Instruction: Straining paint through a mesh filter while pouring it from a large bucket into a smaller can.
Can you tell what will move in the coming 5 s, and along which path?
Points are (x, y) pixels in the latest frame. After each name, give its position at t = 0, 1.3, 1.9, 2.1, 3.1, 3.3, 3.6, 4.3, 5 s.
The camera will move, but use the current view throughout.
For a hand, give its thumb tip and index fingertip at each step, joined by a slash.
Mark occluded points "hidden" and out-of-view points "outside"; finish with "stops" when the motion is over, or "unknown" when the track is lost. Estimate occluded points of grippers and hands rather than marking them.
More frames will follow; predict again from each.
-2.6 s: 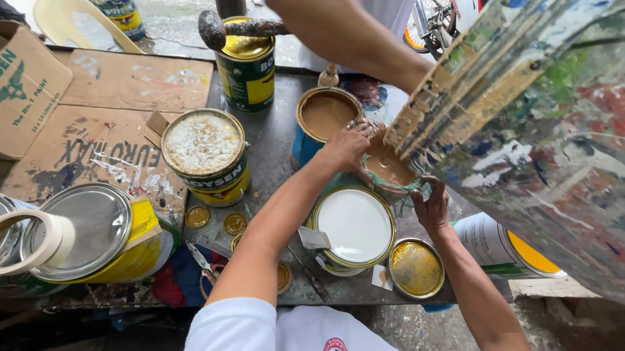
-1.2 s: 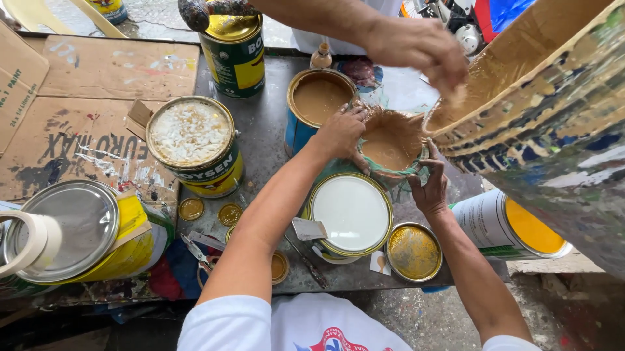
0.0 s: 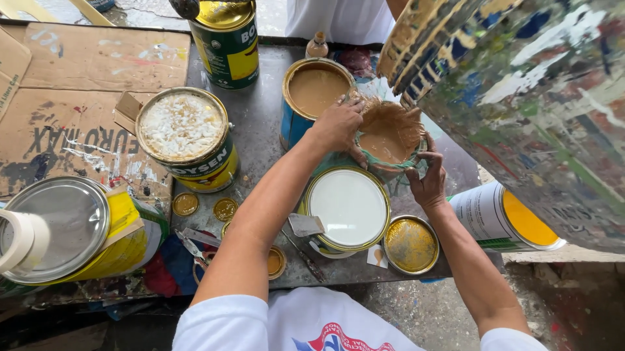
left hand: (367, 167)/(358, 127) (366, 168)/(357, 127) (365, 166)/(355, 128) (364, 167)/(353, 130) (340, 137)/(344, 127) (339, 126)/(341, 118) (343, 117)/(349, 114) (347, 135)/(338, 134) (348, 139)/(340, 132)
right hand: (406, 170)/(420, 156) (406, 170)/(418, 155) (406, 171)/(420, 156) (407, 172)/(420, 156) (408, 171)/(417, 155) (414, 165)/(417, 153) (422, 156)/(422, 150) (426, 160)/(424, 159) (425, 160)/(422, 159)

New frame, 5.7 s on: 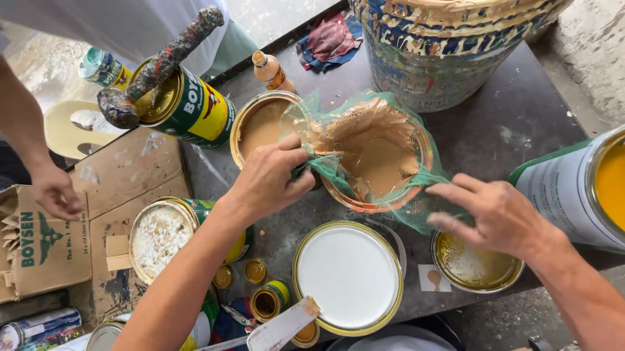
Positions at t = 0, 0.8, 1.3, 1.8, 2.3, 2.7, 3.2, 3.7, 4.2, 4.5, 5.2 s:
green mesh filter: (371, 153) (368, 151) (373, 149) (373, 144) (379, 139) (368, 147) (369, 160) (367, 165) (372, 160) (372, 144) (374, 144)
left hand: (304, 172)/(292, 175) (310, 165)/(295, 175) (311, 139)/(304, 153) (319, 147)/(316, 158) (331, 146)/(327, 156) (340, 144)/(335, 158) (364, 134)/(359, 148) (380, 110)/(376, 116) (384, 111)/(375, 117) (376, 186)/(343, 163) (380, 147)/(377, 146)
right hand: (432, 224)/(427, 188) (456, 170)/(450, 173) (448, 153)/(442, 166) (441, 130)/(436, 128) (417, 115)/(414, 112) (389, 97)/(395, 110) (363, 125)/(363, 135) (368, 155)/(354, 144) (373, 136)/(367, 136) (362, 122)/(360, 118) (367, 129)/(366, 131)

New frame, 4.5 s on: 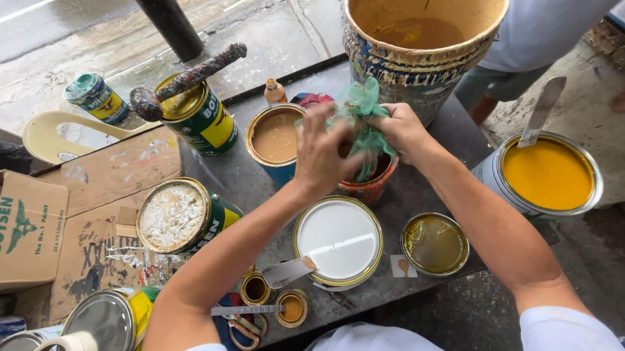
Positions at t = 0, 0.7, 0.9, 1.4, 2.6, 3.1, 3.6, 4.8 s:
green mesh filter: (364, 135) (367, 132) (367, 131) (364, 121) (347, 118) (358, 116) (362, 102) (365, 99)
left hand: (371, 152)/(348, 137) (370, 136)/(368, 135) (368, 136)/(370, 131) (368, 123)/(368, 120) (331, 175)/(311, 156) (374, 132)/(357, 104) (370, 124)/(367, 103) (365, 116)/(362, 103)
right hand: (359, 117)/(356, 116) (363, 120)/(362, 121) (362, 118)/(363, 120) (353, 142)/(363, 102) (346, 114)/(358, 94) (351, 109)/(355, 95) (351, 99)/(363, 84) (354, 122)/(370, 108)

